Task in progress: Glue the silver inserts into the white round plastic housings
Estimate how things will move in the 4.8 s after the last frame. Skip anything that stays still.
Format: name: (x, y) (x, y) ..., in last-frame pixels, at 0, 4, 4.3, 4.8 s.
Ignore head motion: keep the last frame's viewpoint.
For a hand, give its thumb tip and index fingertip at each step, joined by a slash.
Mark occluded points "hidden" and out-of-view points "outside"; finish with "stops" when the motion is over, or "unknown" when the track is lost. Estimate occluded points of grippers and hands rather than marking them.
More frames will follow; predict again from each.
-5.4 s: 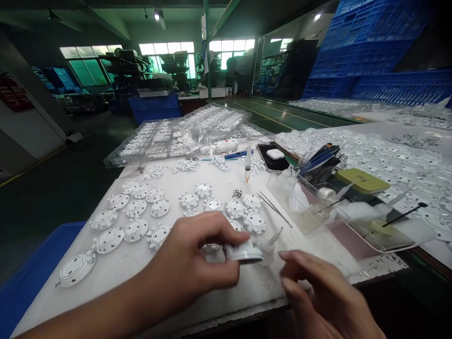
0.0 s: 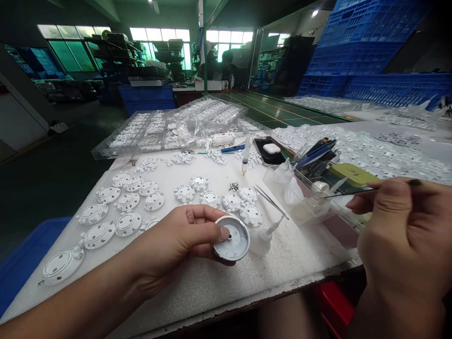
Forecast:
white round plastic housing: (231, 238) (211, 259) (244, 265) (244, 261)
left hand: (235, 232)/(234, 225) (166, 163)/(161, 161) (235, 261)/(234, 241) (233, 280)/(239, 255)

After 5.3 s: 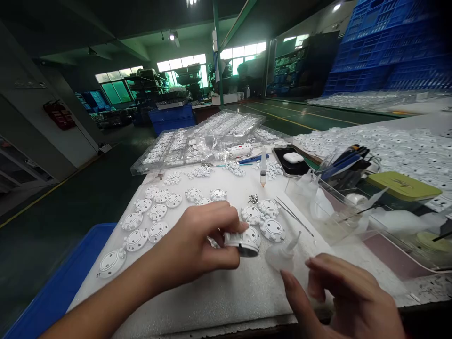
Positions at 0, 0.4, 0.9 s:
translucent glue squeeze bottle: (281, 255) (323, 268) (284, 284)
left hand: (230, 249)/(231, 246) (235, 247)/(225, 235) (244, 266)/(238, 250)

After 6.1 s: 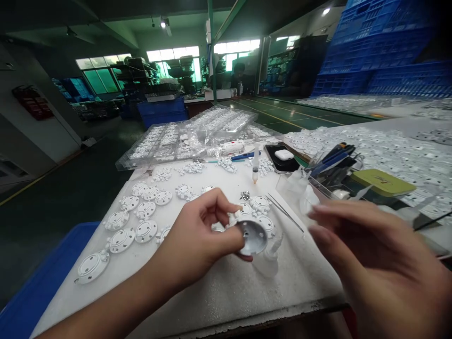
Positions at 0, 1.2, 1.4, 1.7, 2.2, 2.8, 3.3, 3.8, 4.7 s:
white round plastic housing: (249, 235) (249, 181) (250, 190) (260, 193) (254, 196) (245, 202) (232, 201) (248, 225) (249, 231)
translucent glue squeeze bottle: (267, 260) (267, 260) (267, 260) (267, 260) (267, 260) (267, 260) hidden hidden (326, 230)
small silver-white insert: hidden (198, 162) (232, 161) (258, 186) hidden hidden hidden hidden hidden
left hand: (250, 231)/(232, 218) (202, 161)/(197, 164) (235, 158)/(229, 158) (260, 189)/(260, 187) (251, 196)/(256, 195) (238, 208)/(241, 207) (233, 203)/(215, 196) (249, 221)/(231, 213) (247, 228)/(238, 221)
right hand: (311, 222)/(320, 203) (257, 180)/(253, 182) (261, 186)/(254, 187) (267, 191)/(262, 194) (262, 198)/(256, 190) (259, 200)/(253, 194) unknown

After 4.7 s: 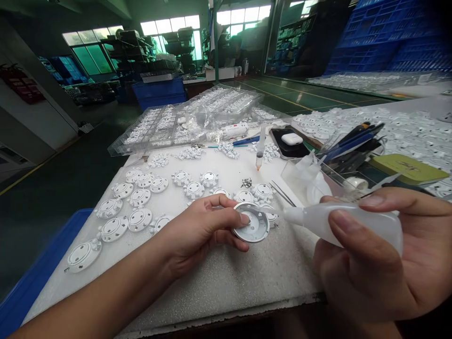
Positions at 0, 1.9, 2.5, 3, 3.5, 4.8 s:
white round plastic housing: (251, 222) (254, 228) (254, 228) (254, 228) (248, 210) (250, 186)
translucent glue squeeze bottle: (350, 226) (289, 251) stops
thin metal rod with black knob: hidden (326, 212) (334, 209) hidden hidden (375, 192)
left hand: (249, 219)/(238, 211) (257, 224)/(256, 228) (258, 226)/(258, 228) (258, 226)/(256, 229) (253, 204)/(238, 198) (225, 146)/(222, 144)
right hand: (328, 207)/(347, 213) (373, 214)/(354, 221) (394, 204)/(371, 208) unknown

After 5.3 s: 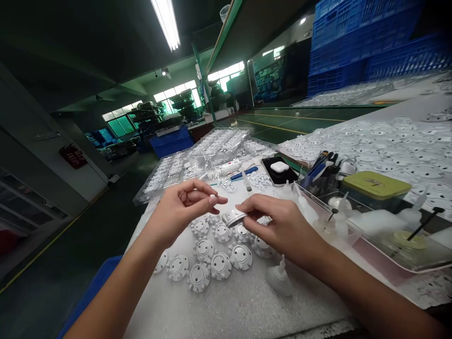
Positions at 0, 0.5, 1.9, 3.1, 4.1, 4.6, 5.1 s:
white round plastic housing: (235, 218) (237, 220) (231, 215) (233, 217) (223, 226) stops
small silver-white insert: (213, 200) (233, 212) hidden hidden hidden hidden hidden
left hand: (221, 198)/(217, 197) (235, 214)/(232, 218) (228, 217)/(222, 227) (231, 216)/(228, 214) (225, 233)/(227, 230) (222, 236)/(221, 230) (222, 232)/(215, 226)
right hand: (246, 215)/(240, 218) (245, 220)/(239, 220) (242, 220)/(236, 218) (242, 218)/(239, 217) (241, 226)/(222, 228) (235, 226)/(217, 225) (275, 279)/(274, 250)

